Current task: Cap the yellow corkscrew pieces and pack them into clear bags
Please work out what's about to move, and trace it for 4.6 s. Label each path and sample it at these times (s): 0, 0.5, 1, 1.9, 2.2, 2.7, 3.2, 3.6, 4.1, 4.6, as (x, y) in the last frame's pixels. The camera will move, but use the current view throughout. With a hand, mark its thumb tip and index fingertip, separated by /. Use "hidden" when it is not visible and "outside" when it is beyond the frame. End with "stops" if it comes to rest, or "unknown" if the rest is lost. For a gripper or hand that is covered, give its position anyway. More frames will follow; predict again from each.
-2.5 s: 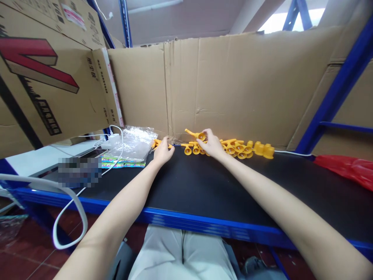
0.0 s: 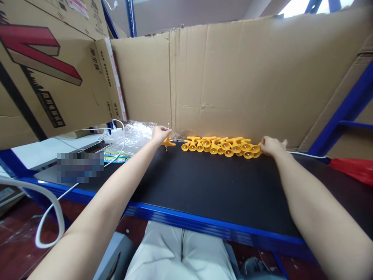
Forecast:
yellow corkscrew: (167, 142) (174, 151) (174, 150) (180, 147) (185, 150) stops
yellow plastic cap: hidden hidden hidden (223, 154) (215, 154) (214, 152) (207, 153) stops
left hand: (172, 131)/(170, 133) (177, 136)/(179, 140) (179, 149)/(179, 149) (184, 148)/(181, 144) (187, 154)/(184, 149) (186, 156)/(184, 151) (190, 157)/(188, 152) (190, 157)/(187, 152) (188, 155)/(187, 150) (187, 154)/(187, 149)

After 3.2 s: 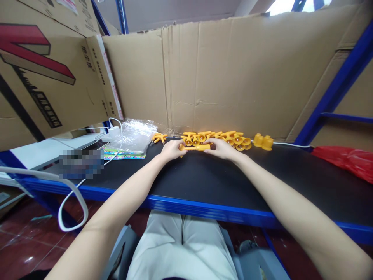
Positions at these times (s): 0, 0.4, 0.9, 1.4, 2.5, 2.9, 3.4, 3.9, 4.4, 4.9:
left hand: (187, 151)/(185, 147) (187, 151)/(184, 147) (185, 150)/(184, 145) (184, 148)/(184, 143) (188, 149)/(184, 143) (189, 149)/(184, 144) (189, 150)/(184, 144) (190, 150)/(185, 143) (191, 150)/(186, 143) (192, 148)/(187, 139)
right hand: (206, 151)/(203, 144) (205, 151)/(202, 143) (206, 150)/(205, 142) (205, 143)/(205, 146) (206, 148)/(205, 143) (205, 148)/(204, 143) (205, 145)/(206, 149) (207, 143)/(205, 147) (206, 139)/(207, 151) (207, 137)/(207, 144)

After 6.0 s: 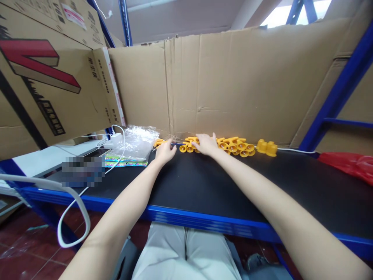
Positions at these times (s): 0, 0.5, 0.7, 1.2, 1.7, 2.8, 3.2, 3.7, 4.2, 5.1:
yellow corkscrew: hidden hidden (163, 142) (161, 145) (172, 153) (183, 157) (187, 157) (190, 156) (189, 155) (189, 152)
yellow plastic cap: hidden hidden hidden (260, 144) (261, 164) (215, 158) (209, 159) (207, 156) (206, 155) (206, 152)
left hand: (175, 146)/(176, 144) (173, 147)/(174, 146) (166, 145)/(167, 142) (164, 155)/(169, 150) (174, 155)/(175, 156) (183, 160)/(181, 158) (186, 159)/(186, 157) (191, 159)/(190, 155) (188, 159)/(188, 154) (188, 156)/(188, 150)
right hand: (194, 141)/(198, 135) (263, 139)/(264, 132) (260, 148)/(261, 143) (261, 146)/(262, 145) (256, 164)/(261, 162) (217, 163)/(217, 158) (210, 163)/(209, 159) (208, 159)/(204, 154) (206, 160)/(203, 155) (211, 150)/(210, 154)

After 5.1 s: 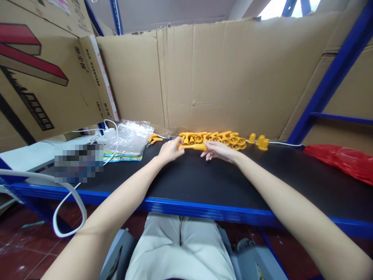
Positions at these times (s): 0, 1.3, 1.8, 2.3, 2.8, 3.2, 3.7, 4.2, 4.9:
yellow corkscrew: (184, 146) (182, 146) (183, 146) (183, 145) (183, 146) (183, 146) (187, 121) (189, 131) hidden
yellow plastic cap: (199, 146) (197, 146) (198, 146) (198, 145) (197, 146) (197, 146) (197, 125) (197, 133) hidden
left hand: (183, 150)/(183, 144) (188, 150)/(181, 144) (190, 151)/(183, 143) (189, 150)/(182, 143) (189, 150)/(182, 143) (189, 149)/(183, 141) (165, 144)/(164, 138) (161, 148)/(157, 144) (160, 150)/(166, 147)
right hand: (204, 144)/(204, 148) (202, 146)/(201, 148) (203, 140)/(203, 151) (204, 139)/(202, 151) (202, 146)/(200, 148) (202, 143)/(201, 146) (193, 129)/(196, 123) (191, 141)/(192, 137) (219, 130)/(221, 121)

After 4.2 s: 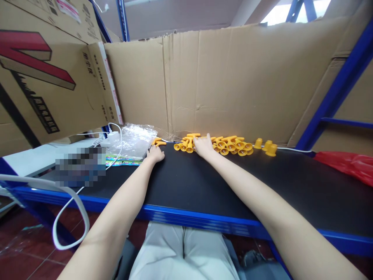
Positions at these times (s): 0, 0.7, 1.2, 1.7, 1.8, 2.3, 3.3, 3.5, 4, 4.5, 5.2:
yellow corkscrew: (159, 143) (165, 145) (166, 146) (170, 151) (170, 151) (171, 151) (173, 153) (177, 154) (182, 156) (188, 155) (189, 152)
yellow plastic cap: (272, 151) (272, 151) hidden hidden hidden (266, 160) (220, 156) (219, 153) (211, 156) (207, 155) (207, 153)
left hand: (164, 152)/(160, 148) (163, 155)/(169, 151) (165, 155)/(170, 152) (169, 156)/(173, 155) (171, 156)/(173, 155) (173, 156)/(175, 151) (174, 156)/(171, 150) (175, 157)/(175, 154) (180, 159)/(181, 157) (186, 158)/(187, 154) (187, 156)/(189, 152)
right hand: (195, 146)/(196, 141) (224, 135)/(226, 126) unknown

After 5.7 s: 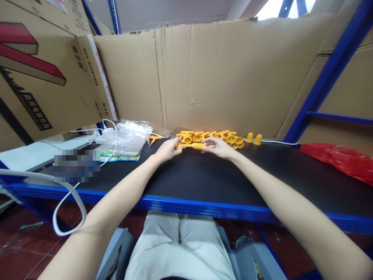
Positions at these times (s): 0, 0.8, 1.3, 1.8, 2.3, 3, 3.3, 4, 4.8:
yellow corkscrew: (182, 145) (183, 144) (182, 144) (182, 145) (182, 145) (183, 146) (184, 146) (183, 146) (178, 125)
yellow plastic cap: (199, 145) (199, 144) (199, 144) (198, 144) (198, 144) (198, 146) (199, 146) (197, 145) (185, 127)
left hand: (181, 149)/(182, 144) (182, 149)/(183, 143) (185, 149)/(183, 143) (185, 149)/(182, 144) (186, 149)/(182, 144) (188, 150)/(183, 143) (188, 150)/(184, 143) (188, 150)/(184, 142) (162, 147)/(159, 145)
right hand: (203, 148)/(201, 143) (203, 140)/(203, 148) (202, 148)/(202, 141) (202, 148)/(201, 142) (202, 148)/(201, 142) (202, 146)/(203, 146) (204, 138)/(204, 152) (201, 144)/(201, 146) (184, 133)/(182, 129)

